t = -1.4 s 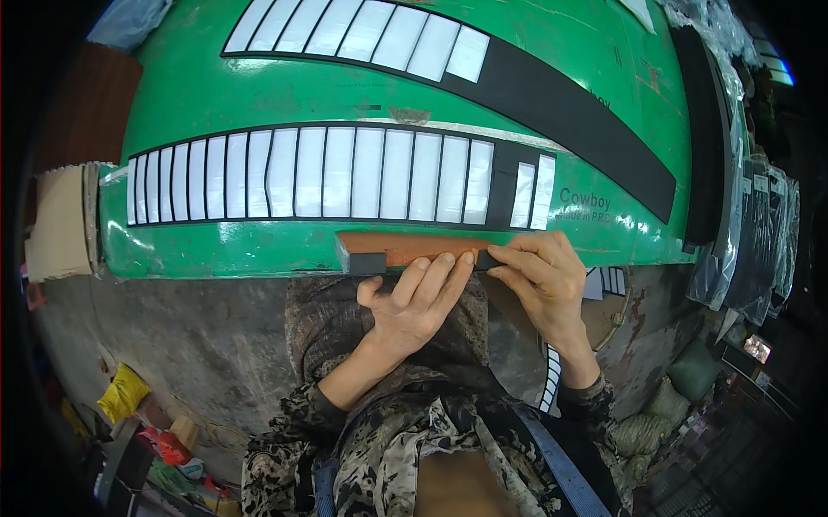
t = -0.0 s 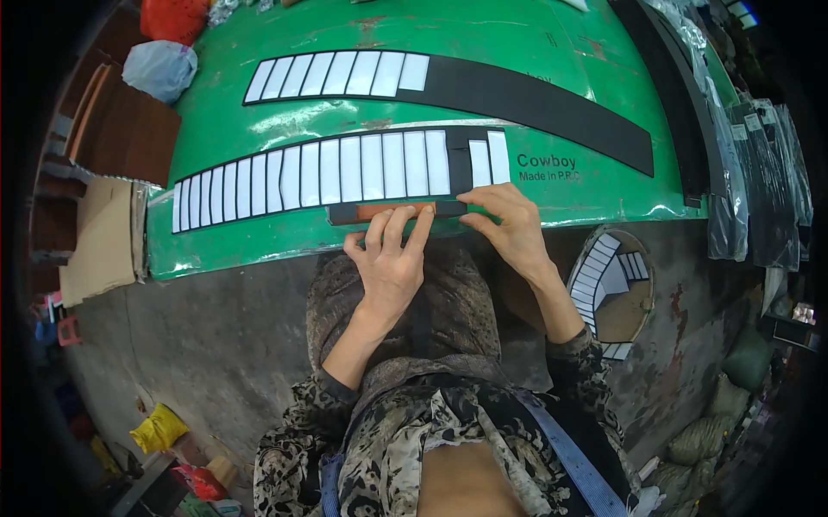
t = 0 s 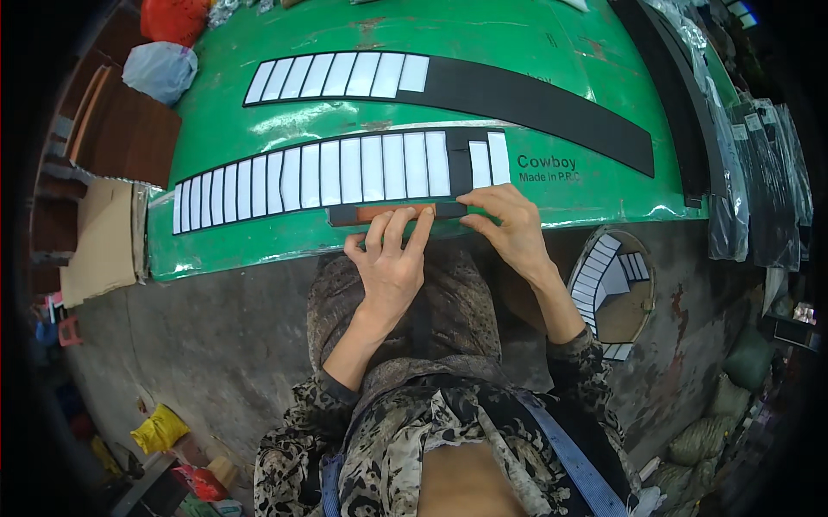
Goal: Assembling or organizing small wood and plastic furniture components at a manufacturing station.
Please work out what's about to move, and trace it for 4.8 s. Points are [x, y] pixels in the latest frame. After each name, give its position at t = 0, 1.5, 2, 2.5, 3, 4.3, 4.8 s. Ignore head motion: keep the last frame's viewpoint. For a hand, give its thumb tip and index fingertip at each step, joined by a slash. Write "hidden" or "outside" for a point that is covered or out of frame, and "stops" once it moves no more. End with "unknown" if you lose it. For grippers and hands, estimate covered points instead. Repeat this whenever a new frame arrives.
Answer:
brown wooden panel: [395, 213] [406, 227] [404, 227] outside outside hidden hidden
brown wooden panel: hidden [87, 112] [87, 112] [87, 112] [87, 112] [339, 225] [394, 231]
left hand: [413, 238]/[427, 211] [422, 249]/[444, 225] [353, 243]/[339, 218] [353, 112]/[348, 93] [176, 177]/[174, 166] [337, 275]/[348, 238] [348, 242]/[342, 216]
right hand: [466, 220]/[464, 197] [463, 249]/[455, 213] [467, 229]/[471, 208] [400, 3]/outside outside [366, 286]/[361, 233] [448, 242]/[430, 212]

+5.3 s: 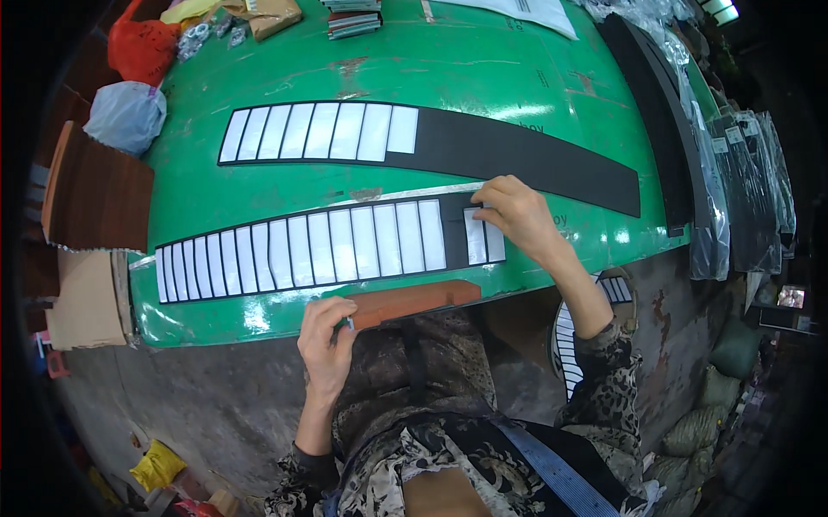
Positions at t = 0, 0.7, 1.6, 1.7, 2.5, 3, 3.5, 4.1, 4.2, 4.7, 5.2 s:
brown wooden panel: [411, 301] [413, 302] [411, 291] [416, 289] [380, 303] [367, 303] [368, 302] [370, 301] [370, 301] [387, 305] [402, 302]
small black foam pad: hidden [476, 198] [506, 206] [505, 232] [385, 317] [383, 314] [384, 314] [381, 314] [380, 315] [384, 307] [376, 311]
left hand: [350, 323]/[350, 307] [351, 325]/[351, 304] [354, 309]/[348, 288] [362, 310]/[352, 287] [383, 323]/[369, 300] [382, 322]/[370, 300] [382, 324]/[370, 302] [383, 323]/[369, 301] [383, 323]/[370, 301] [376, 315]/[363, 297] [369, 317]/[362, 302]
right hand: [481, 214]/[481, 200] [485, 208]/[476, 196] [516, 199]/[504, 194] [506, 231]/[489, 220] [401, 326]/[388, 303] [401, 322]/[381, 305] unknown

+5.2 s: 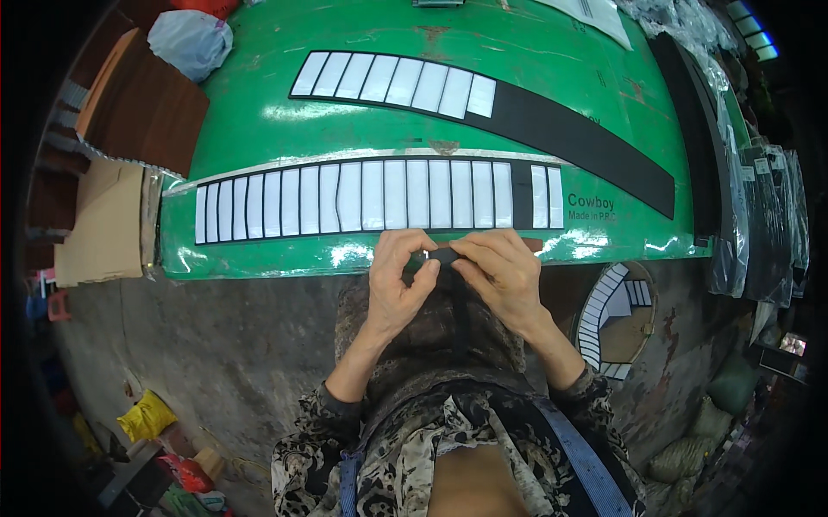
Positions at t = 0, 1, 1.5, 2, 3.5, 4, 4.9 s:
small black foam pad: [442, 256] [441, 268] [442, 265] [437, 265] [417, 250] [421, 257] [423, 261]
small black foam pad: [477, 119] [477, 119] [478, 128] [507, 116] [540, 249] [522, 250] [520, 250]
left hand: [434, 262]/[429, 246] [441, 264]/[437, 258] [449, 266]/[439, 253] [445, 265]/[434, 254] [485, 279]/[495, 253] [487, 279]/[500, 255] [488, 279]/[502, 258]
right hand: [459, 264]/[458, 243] [494, 132]/[491, 117] [480, 139]/[479, 123] [490, 123]/[503, 115] [532, 266]/[539, 240] [525, 264]/[528, 240] [525, 263]/[527, 239]

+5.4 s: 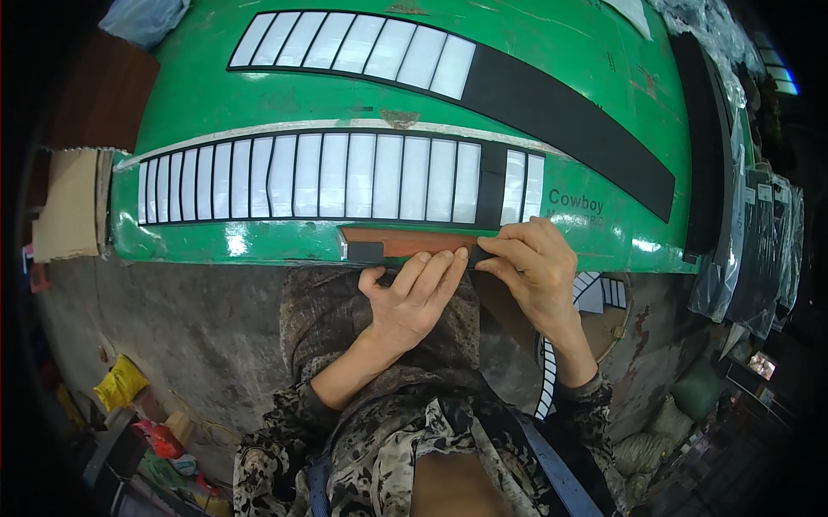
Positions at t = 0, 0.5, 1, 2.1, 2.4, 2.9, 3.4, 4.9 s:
brown wooden panel: [417, 242] [413, 241] [419, 238] [421, 239] [421, 240] [418, 239] [409, 224] [431, 226]
small black foam pad: [365, 251] [358, 242] [363, 242] [369, 244] [371, 244] [358, 236] [346, 227] [369, 216]
small black foam pad: [479, 255] [480, 250] [486, 251] [483, 254] [484, 253] [482, 245] [474, 230] [490, 239]
right hand: [484, 266]/[489, 240] [481, 263]/[488, 239] [488, 265]/[495, 243] [487, 263]/[492, 239] [487, 263]/[493, 239] [509, 276]/[535, 214] [476, 247]/[487, 220] [483, 247]/[490, 229]

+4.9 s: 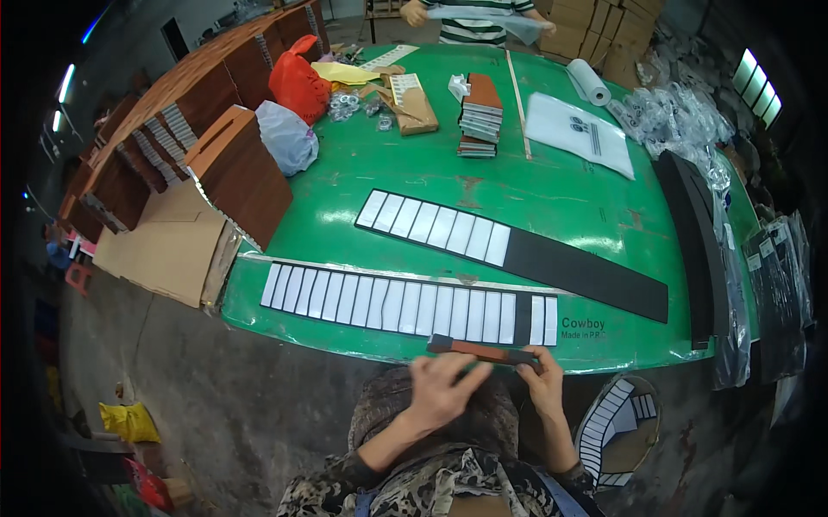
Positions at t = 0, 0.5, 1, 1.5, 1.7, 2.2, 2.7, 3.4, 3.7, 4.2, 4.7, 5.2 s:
brown wooden panel: [483, 352] [464, 273] [506, 98] [492, 90] [492, 90] [492, 90] hidden hidden hidden hidden hidden hidden
brown wooden panel: [222, 142] [222, 142] [222, 142] [222, 142] [226, 142] [267, 153] [454, 365] [480, 363] [479, 361] [478, 360] [480, 355] [480, 345]
small black foam pad: hidden hidden hidden hidden hidden hidden [522, 302] [522, 302] [522, 302] [519, 300] [530, 305] [471, 354]
left hand: [471, 381]/[487, 362] [436, 298]/[436, 285] [385, 258]/[390, 244] [218, 191]/[203, 170] [223, 173]/[203, 158] [253, 196]/[239, 161] [412, 370]/[401, 341] [436, 373]/[437, 353] [434, 374]/[434, 351] [437, 372]/[435, 349] [438, 367]/[436, 345] [449, 369]/[443, 349]
right hand: [517, 364]/[522, 351] [477, 296]/[496, 248] [515, 95]/[515, 89] [530, 95]/[529, 89] [533, 119]/[529, 112] [515, 228]/[507, 217] [493, 371]/[495, 351] [538, 314]/[536, 302] [558, 309]/[557, 301] [529, 312]/[521, 305] [538, 299]/[532, 300] [476, 361]/[478, 353]

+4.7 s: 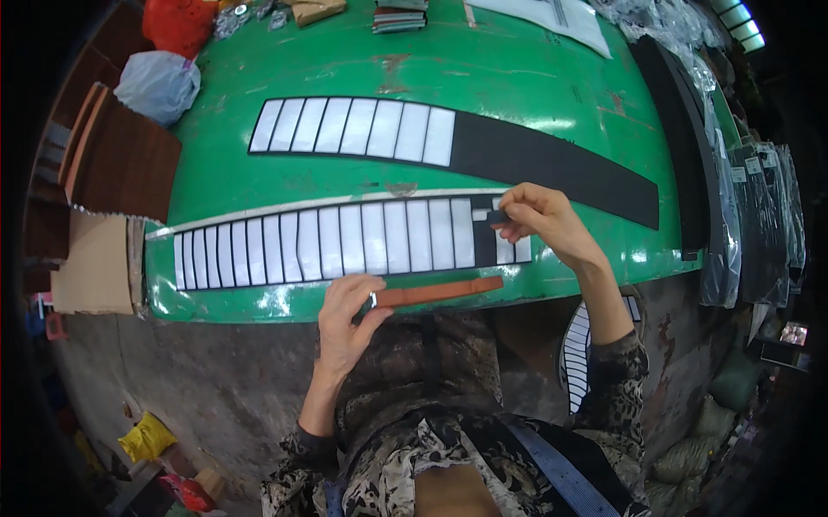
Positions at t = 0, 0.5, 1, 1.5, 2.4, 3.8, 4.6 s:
brown wooden panel: [437, 291] [435, 285] [437, 291] [438, 290] [434, 291] [421, 297] [432, 302]
small black foam pad: [497, 217] [421, 305] [405, 324] [407, 321] [409, 322] [396, 315] [399, 310]
left hand: [387, 311]/[378, 285] [399, 319]/[386, 294] [404, 337]/[402, 314] [407, 335]/[402, 311] [420, 331]/[410, 290] [405, 323]/[397, 299] [401, 315]/[393, 293]
right hand: [507, 207]/[498, 207] [432, 305]/[432, 298] [427, 339]/[418, 339] [423, 331]/[425, 318] [445, 321]/[434, 306] [421, 321]/[405, 304] [434, 315]/[430, 285]

